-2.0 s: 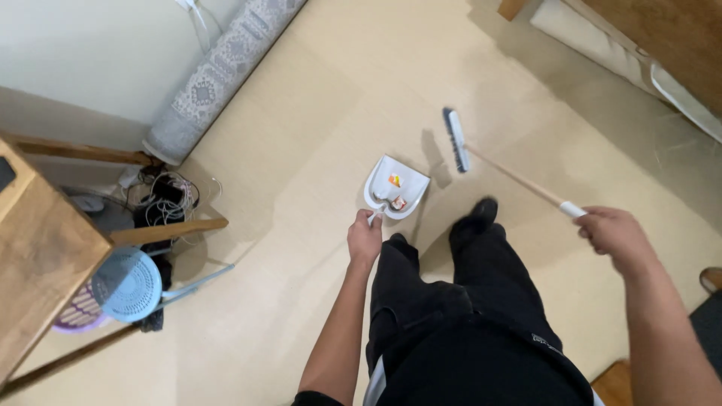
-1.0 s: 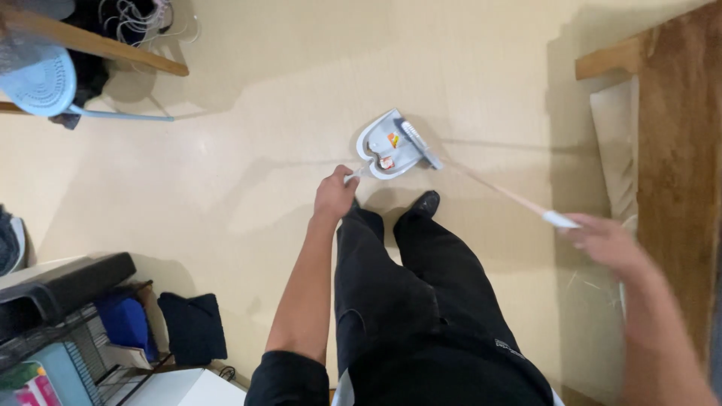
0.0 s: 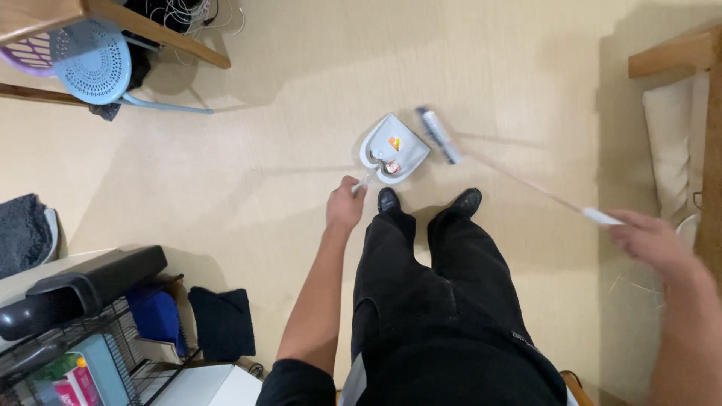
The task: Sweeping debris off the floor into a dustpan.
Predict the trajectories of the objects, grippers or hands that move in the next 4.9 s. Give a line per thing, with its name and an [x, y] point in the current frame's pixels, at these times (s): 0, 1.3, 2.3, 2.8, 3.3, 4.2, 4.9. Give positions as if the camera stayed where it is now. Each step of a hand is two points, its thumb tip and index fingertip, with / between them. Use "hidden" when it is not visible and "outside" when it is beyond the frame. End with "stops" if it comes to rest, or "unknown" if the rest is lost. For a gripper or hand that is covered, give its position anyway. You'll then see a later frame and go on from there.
white long-handled dustpan: [394, 149] [336, 185] [304, 274] [209, 289] [171, 288] [132, 261] [51, 253]
broom with wooden handle: [439, 135] [441, 189] [432, 281] [393, 278] [196, 284] [184, 252] [138, 210]
left hand: [364, 187]/[355, 184] [319, 215]/[312, 208] [252, 306]/[247, 300] [172, 321]/[168, 317] [147, 323]/[146, 317] [122, 280]/[120, 277] [38, 287]/[37, 285]
right hand: [614, 232]/[607, 218] [458, 258]/[460, 265] [478, 404]/outside [385, 346]/[398, 346] [279, 363]/[289, 353] [244, 313]/[252, 306] [168, 281]/[181, 278]

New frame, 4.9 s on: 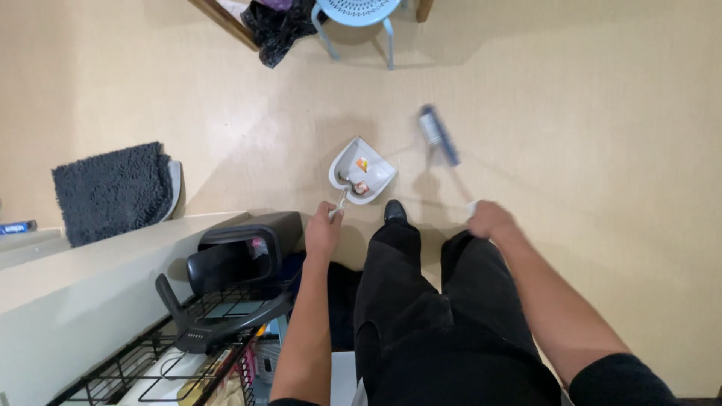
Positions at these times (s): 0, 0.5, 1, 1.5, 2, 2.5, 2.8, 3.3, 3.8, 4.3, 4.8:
white long-handled dustpan: [361, 171] [328, 185] [315, 191] [325, 178] [316, 178] [311, 181] [314, 184] [316, 189] [313, 233] [322, 228] [307, 214]
broom with wooden handle: [438, 136] [354, 119] [341, 188] [334, 71] [326, 157] [317, 125] [316, 170] [330, 130] [327, 198] [337, 217] [310, 163]
left hand: [341, 212]/[332, 210] [314, 242]/[310, 245] [314, 239]/[311, 242] [328, 224]/[321, 228] [326, 224]/[318, 227] [328, 219]/[321, 222] [328, 218]/[321, 222] [330, 222]/[322, 225] [323, 279]/[321, 282] [334, 267]/[334, 269] [324, 260]/[330, 259]
right hand: [475, 221]/[479, 221] [465, 141]/[459, 142] [453, 184]/[446, 182] [402, 103]/[401, 98] [442, 97]/[436, 85] [412, 152]/[410, 148] [439, 146]/[435, 137] [421, 155]/[419, 151] [464, 165]/[460, 145] [447, 199]/[444, 195] [431, 117]/[424, 106]

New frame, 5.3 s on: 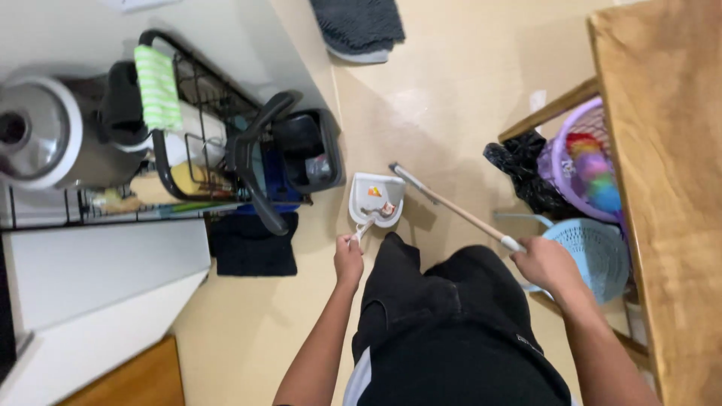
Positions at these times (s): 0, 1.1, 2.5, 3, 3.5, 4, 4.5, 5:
white long-handled dustpan: [376, 200] [379, 176] [375, 237] [379, 238] [388, 268] [391, 303] [381, 340] [383, 359]
broom with wooden handle: [414, 184] [392, 171] [399, 159] [392, 232] [402, 162] [380, 274] [343, 289] [338, 308]
left hand: [354, 239]/[354, 242] [395, 214]/[392, 217] [398, 269]/[388, 270] [405, 267]/[394, 268] [422, 304]/[412, 305] [426, 336]/[418, 337] [414, 360]/[408, 363] [420, 383]/[415, 384]
right hand: [516, 259]/[517, 246] [490, 119]/[479, 114] [506, 145]/[502, 134] [488, 166]/[477, 159] [474, 124]/[472, 117] [441, 182]/[434, 176] [410, 249]/[400, 244] [403, 235]/[392, 226]

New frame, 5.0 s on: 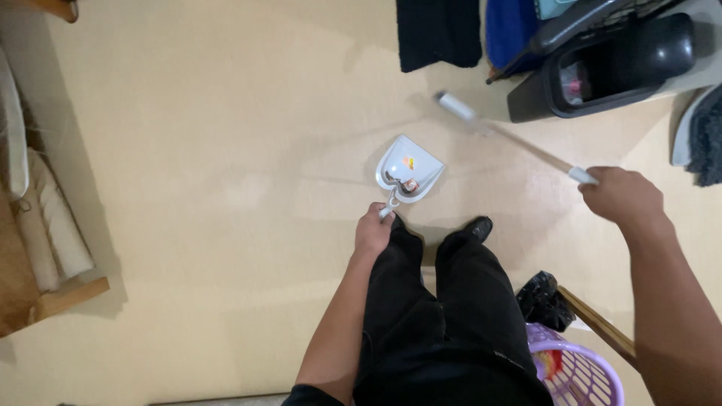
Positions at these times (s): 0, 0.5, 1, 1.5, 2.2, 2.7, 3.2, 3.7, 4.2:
white long-handled dustpan: [408, 170] [393, 177] [372, 188] [344, 197] [327, 198] [312, 116] [309, 68] [315, 94] [307, 146]
broom with wooden handle: [464, 113] [419, 169] [418, 158] [380, 96] [325, 169] outside outside [320, 87] [331, 67]
left hand: [391, 212]/[383, 206] [389, 219]/[382, 209] [371, 226]/[362, 218] [343, 245]/[336, 239] [316, 237]/[320, 241] [318, 167]/[320, 173] [330, 112]/[330, 124] [326, 146]/[326, 153] [317, 210]/[314, 216]
right hand: [585, 188]/[587, 173] [529, 223]/[525, 214] [484, 224]/[484, 211] [451, 170]/[451, 160] [464, 231]/[461, 212] outside [420, 22]/[418, 21] [482, 29]/[470, 22] [486, 80]/[482, 62]

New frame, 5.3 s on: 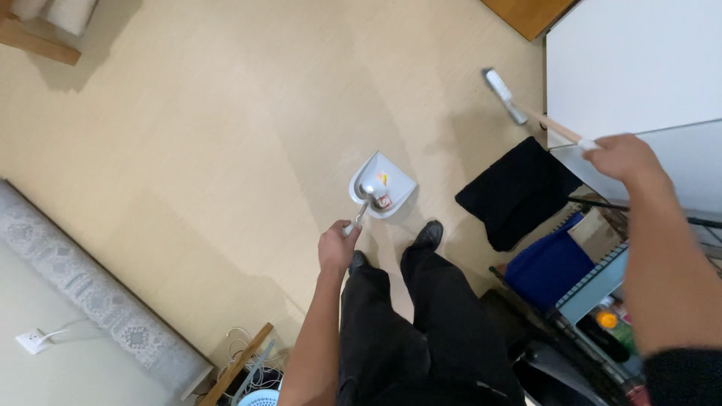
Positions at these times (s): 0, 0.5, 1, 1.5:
white long-handled dustpan: [381, 185] [399, 160] [371, 140] [326, 82]
broom with wooden handle: [504, 96] [425, 160] [421, 119] [390, 33]
left hand: [358, 225]/[348, 224] [390, 186]/[379, 186] [337, 183]/[332, 183] [314, 119]/[310, 122]
right hand: [583, 155]/[594, 145] [510, 231]/[511, 226] [557, 195]/[559, 186] [516, 94]/[521, 89]

